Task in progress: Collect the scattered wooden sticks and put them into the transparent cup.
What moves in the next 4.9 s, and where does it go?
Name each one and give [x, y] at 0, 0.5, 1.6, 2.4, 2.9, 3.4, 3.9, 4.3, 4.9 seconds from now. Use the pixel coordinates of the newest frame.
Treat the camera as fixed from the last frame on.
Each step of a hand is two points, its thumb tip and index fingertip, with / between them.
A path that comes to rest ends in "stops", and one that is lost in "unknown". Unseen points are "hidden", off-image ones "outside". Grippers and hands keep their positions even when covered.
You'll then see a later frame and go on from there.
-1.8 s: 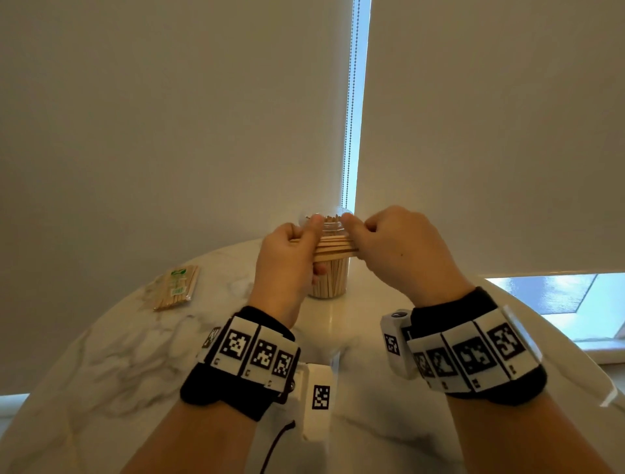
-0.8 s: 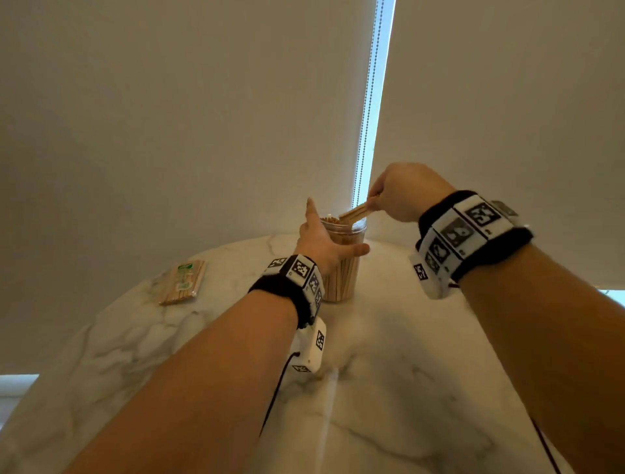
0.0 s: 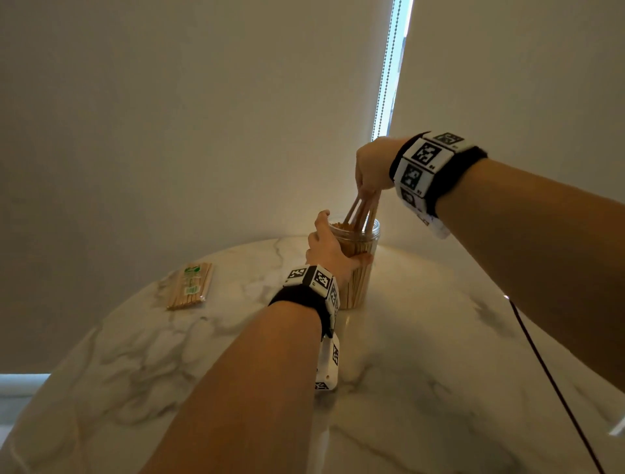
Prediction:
right hand: [361, 191]/[368, 187] [354, 206]/[363, 200] [353, 226]/[338, 224] [346, 211]/[350, 215] [352, 203]/[354, 205] [344, 218]/[343, 225] [331, 220]/[337, 224] [334, 220]/[342, 219] [357, 225]/[355, 223]

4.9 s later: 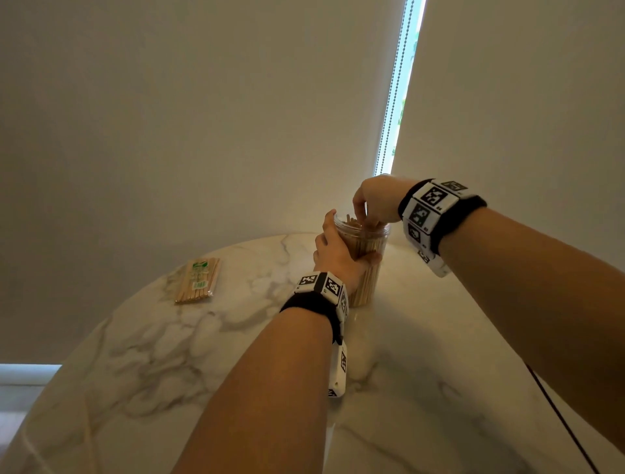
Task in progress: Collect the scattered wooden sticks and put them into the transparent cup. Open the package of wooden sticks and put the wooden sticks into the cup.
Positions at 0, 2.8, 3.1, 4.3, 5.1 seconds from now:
clear plastic stick package with green label: [198, 281] hidden hidden outside hidden

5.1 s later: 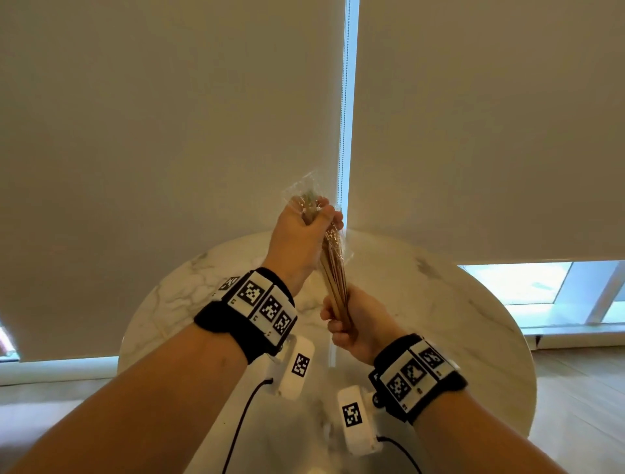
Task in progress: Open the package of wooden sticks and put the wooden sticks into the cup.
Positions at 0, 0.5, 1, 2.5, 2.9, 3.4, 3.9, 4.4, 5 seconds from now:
clear plastic stick package with green label: [317, 217] [260, 236] [270, 294] [270, 294] [270, 294] hidden hidden hidden hidden
bundle of wooden sticks: [334, 279] [358, 285] [347, 277] hidden [244, 258] [292, 227] [284, 227] [265, 222] [288, 236]
single wooden stick: hidden [309, 280] [304, 324] [303, 326] [323, 273] [307, 239] hidden hidden hidden
single wooden stick: hidden hidden hidden hidden hidden [328, 340] [328, 340] [311, 318] [337, 261]
left hand: [329, 206]/[328, 203] [253, 212]/[258, 214] [277, 219]/[238, 236] [258, 298]/[264, 290] [259, 221]/[259, 236] [295, 201]/[306, 210] [286, 197]/[289, 211] [270, 191]/[272, 205] [295, 206]/[303, 214]
right hand: [342, 292]/[325, 303] [374, 287]/[367, 309] [364, 282]/[355, 302] [322, 337]/[331, 338] [324, 277]/[326, 281] [300, 226]/[306, 231] [311, 247]/[313, 250] [324, 321]/[331, 322] [332, 247]/[331, 244]

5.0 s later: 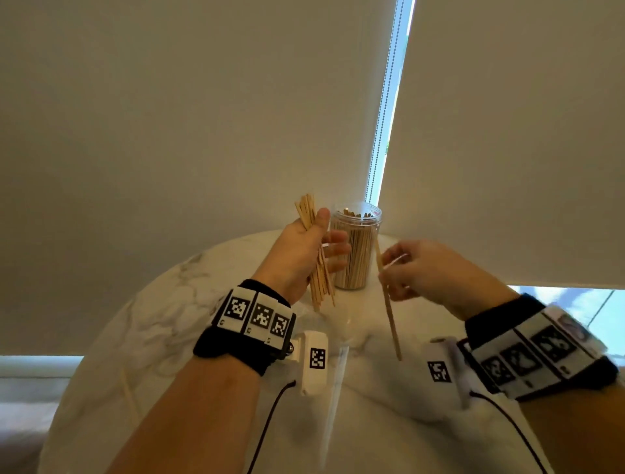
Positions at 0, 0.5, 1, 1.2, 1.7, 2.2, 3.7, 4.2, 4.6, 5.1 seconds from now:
bundle of wooden sticks: [315, 252] [345, 270] [368, 267] [376, 266] [396, 264] [372, 238] [414, 290] [378, 248] [395, 185] [369, 201]
single wooden stick: [388, 298] [382, 209] hidden hidden hidden hidden hidden hidden hidden hidden
single wooden stick: hidden hidden hidden hidden [382, 352] [382, 352] [445, 267] hidden hidden hidden
left hand: [329, 210]/[338, 222] [387, 245]/[378, 256] [401, 287]/[385, 278] [412, 292]/[388, 246] [345, 215]/[344, 233] [346, 211]/[367, 221] [441, 317]/[420, 311] [388, 262]/[386, 263] [364, 203]/[326, 181] [377, 228]/[341, 201]
right hand: [378, 275]/[378, 269] [381, 211]/[381, 199] [353, 230]/[364, 252] [357, 228]/[372, 257] [425, 232]/[441, 261] [405, 214]/[405, 249] [440, 237]/[439, 274] [390, 253]/[389, 230] [418, 188]/[430, 193] [382, 172]/[391, 175]

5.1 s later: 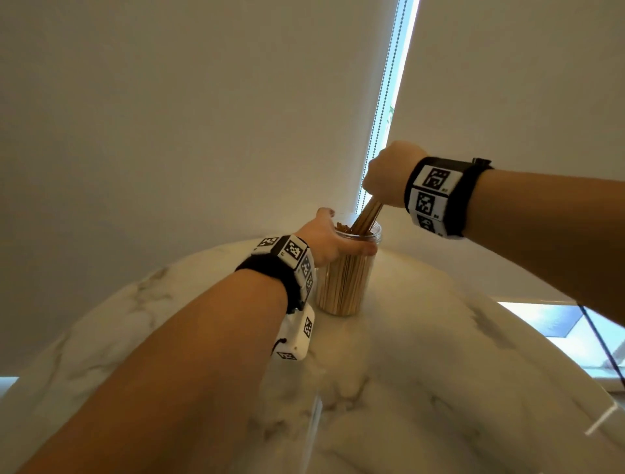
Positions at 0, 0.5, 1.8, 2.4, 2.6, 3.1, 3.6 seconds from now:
bundle of wooden sticks: [368, 215] [357, 218] [357, 225] [357, 219] [359, 220] [361, 229] hidden
right hand: [384, 182]/[396, 186] [373, 216]/[364, 202] [347, 210]/[345, 212] [357, 218]/[358, 217] [349, 198]/[360, 199] [343, 210]/[342, 217] [353, 223]/[348, 222]

